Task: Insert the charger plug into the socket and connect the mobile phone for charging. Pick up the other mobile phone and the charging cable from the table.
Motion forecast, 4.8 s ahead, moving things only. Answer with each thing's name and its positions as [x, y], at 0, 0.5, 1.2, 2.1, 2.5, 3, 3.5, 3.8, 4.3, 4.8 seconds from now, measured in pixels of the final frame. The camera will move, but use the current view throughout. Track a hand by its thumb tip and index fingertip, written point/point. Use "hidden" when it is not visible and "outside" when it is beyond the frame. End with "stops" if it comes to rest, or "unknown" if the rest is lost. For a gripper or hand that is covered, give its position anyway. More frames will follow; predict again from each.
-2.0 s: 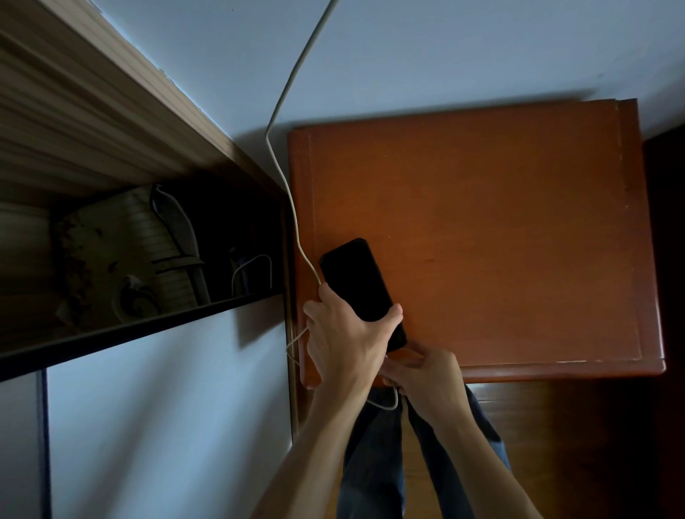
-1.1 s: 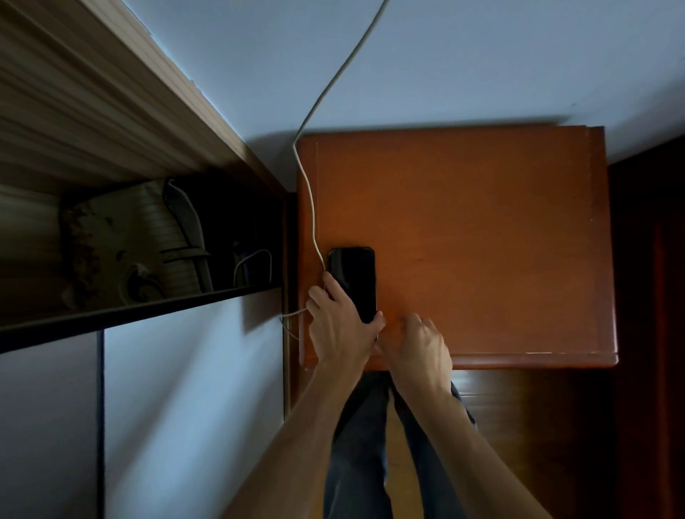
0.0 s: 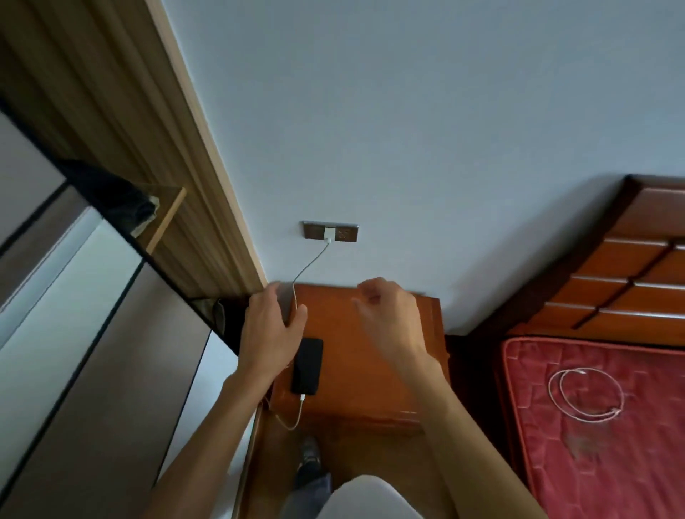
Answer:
left hand: [303, 304]/[281, 282] [315, 288]/[214, 219] unknown
right hand: [357, 296]/[362, 283] [370, 306]/[401, 219] unknown

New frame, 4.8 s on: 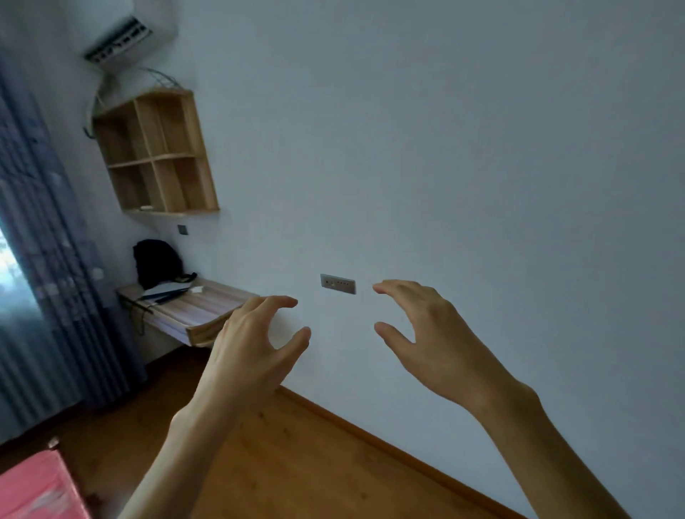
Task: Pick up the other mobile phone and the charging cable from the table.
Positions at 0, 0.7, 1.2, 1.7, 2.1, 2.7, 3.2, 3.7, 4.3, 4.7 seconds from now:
left hand: [309, 325]/[297, 296] [212, 254]/[209, 241] [207, 252]/[204, 242] [182, 238]/[177, 234] [151, 240]/[147, 237] [100, 238]/[97, 234] [116, 246]/[114, 242] [144, 266]/[145, 265] [167, 296]/[168, 294] [166, 299]/[172, 293]
right hand: [377, 323]/[373, 281] [270, 239]/[265, 224] [241, 239]/[238, 229] [211, 230]/[206, 224] [175, 235]/[170, 229] [135, 232]/[131, 226] [144, 242]/[143, 237] [164, 255]/[165, 252] [176, 286]/[177, 288] [183, 290]/[185, 288]

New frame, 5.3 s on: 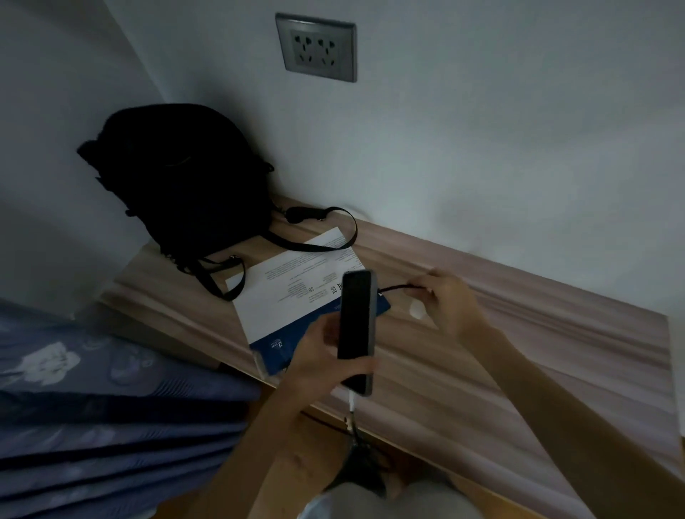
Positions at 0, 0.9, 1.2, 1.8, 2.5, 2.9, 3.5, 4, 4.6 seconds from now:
phone in gray patterned case: [358, 332] [373, 244] [478, 259] outside hidden hidden hidden hidden hidden
white charger plug: [418, 309] [423, 384] [507, 427] outside hidden hidden hidden hidden hidden
black charging cable: [394, 288] [409, 277] [515, 325] outside hidden hidden hidden hidden hidden
left hand: [378, 363]/[351, 320] [400, 262]/[394, 262] [512, 286]/[500, 291] outside unknown
right hand: [412, 290]/[409, 286] [414, 305]/[403, 311] [520, 347]/[501, 349] outside unknown

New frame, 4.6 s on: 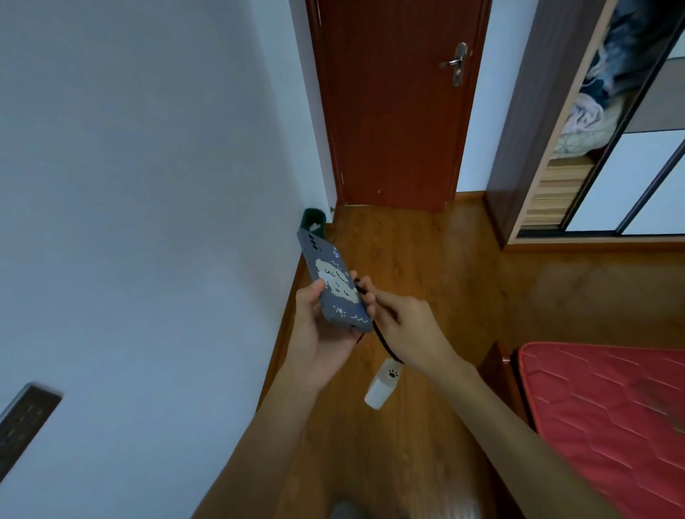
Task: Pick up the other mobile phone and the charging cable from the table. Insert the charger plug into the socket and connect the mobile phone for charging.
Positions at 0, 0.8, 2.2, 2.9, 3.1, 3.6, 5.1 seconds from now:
phone in gray patterned case: [335, 281] [412, 141] [610, 67] outside outside outside outside
white charger plug: [380, 391] [459, 213] [633, 94] outside outside outside outside
black charging cable: [380, 337] [440, 162] [656, 59] outside outside outside outside
left hand: [334, 279]/[362, 271] [414, 135]/[424, 152] [617, 48]/[619, 78] outside outside outside outside
right hand: [373, 301]/[361, 279] [448, 172]/[452, 184] outside/[663, 63] outside outside outside outside

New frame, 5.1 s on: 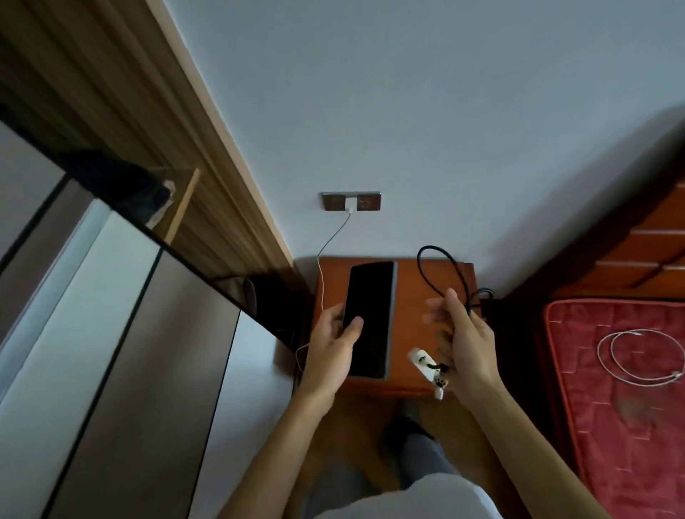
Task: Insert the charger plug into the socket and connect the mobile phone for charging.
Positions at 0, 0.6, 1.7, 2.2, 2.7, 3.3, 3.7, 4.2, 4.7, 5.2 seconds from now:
phone in gray patterned case: [370, 319] [379, 336] [373, 338] stops
white charger plug: [423, 364] [407, 330] [389, 303] [373, 279] [366, 236] [367, 219] stops
black charging cable: [447, 278] [421, 290] [403, 267] [405, 298] [382, 268] [374, 255] [373, 251] [370, 257] [367, 252] [371, 246]
left hand: [358, 320]/[353, 305] [372, 336]/[360, 327] [397, 319]/[407, 343] [381, 279]/[381, 284] [373, 239]/[371, 238] [370, 217]/[373, 217] [369, 213]/[375, 217] [364, 212]/[375, 223] [361, 210]/[372, 219] [366, 207]/[376, 216]
right hand: [451, 291]/[427, 306] [431, 293]/[416, 296] [418, 277]/[397, 286] [410, 290]/[401, 306] [393, 270]/[395, 255] [375, 233]/[368, 216] [376, 234]/[374, 217] stops

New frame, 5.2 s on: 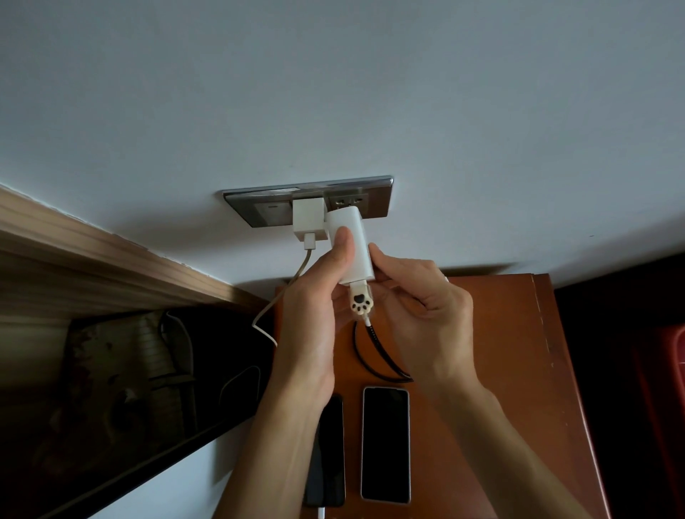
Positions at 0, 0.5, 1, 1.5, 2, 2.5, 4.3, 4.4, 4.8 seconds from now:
white charger plug: [350, 244] [353, 242] [350, 219] [354, 229] [351, 224] [351, 222] hidden hidden hidden
black charging cable: [380, 355] [377, 354] [378, 348] [381, 337] [372, 342] [393, 345] [390, 383] [395, 408] [387, 470]
left hand: [356, 233]/[387, 250] [353, 227]/[385, 245] [361, 198]/[370, 223] [361, 207]/[384, 237] [361, 204]/[377, 228] [362, 206]/[388, 220] [433, 446]/[426, 431] [425, 483]/[416, 461] outside
right hand: [371, 287]/[373, 253] [373, 284]/[373, 251] [370, 264]/[369, 241] [380, 261]/[376, 246] [379, 265]/[370, 244] [370, 261]/[370, 234] [454, 422]/[438, 406] [441, 434]/[425, 429] [435, 493]/[435, 474]

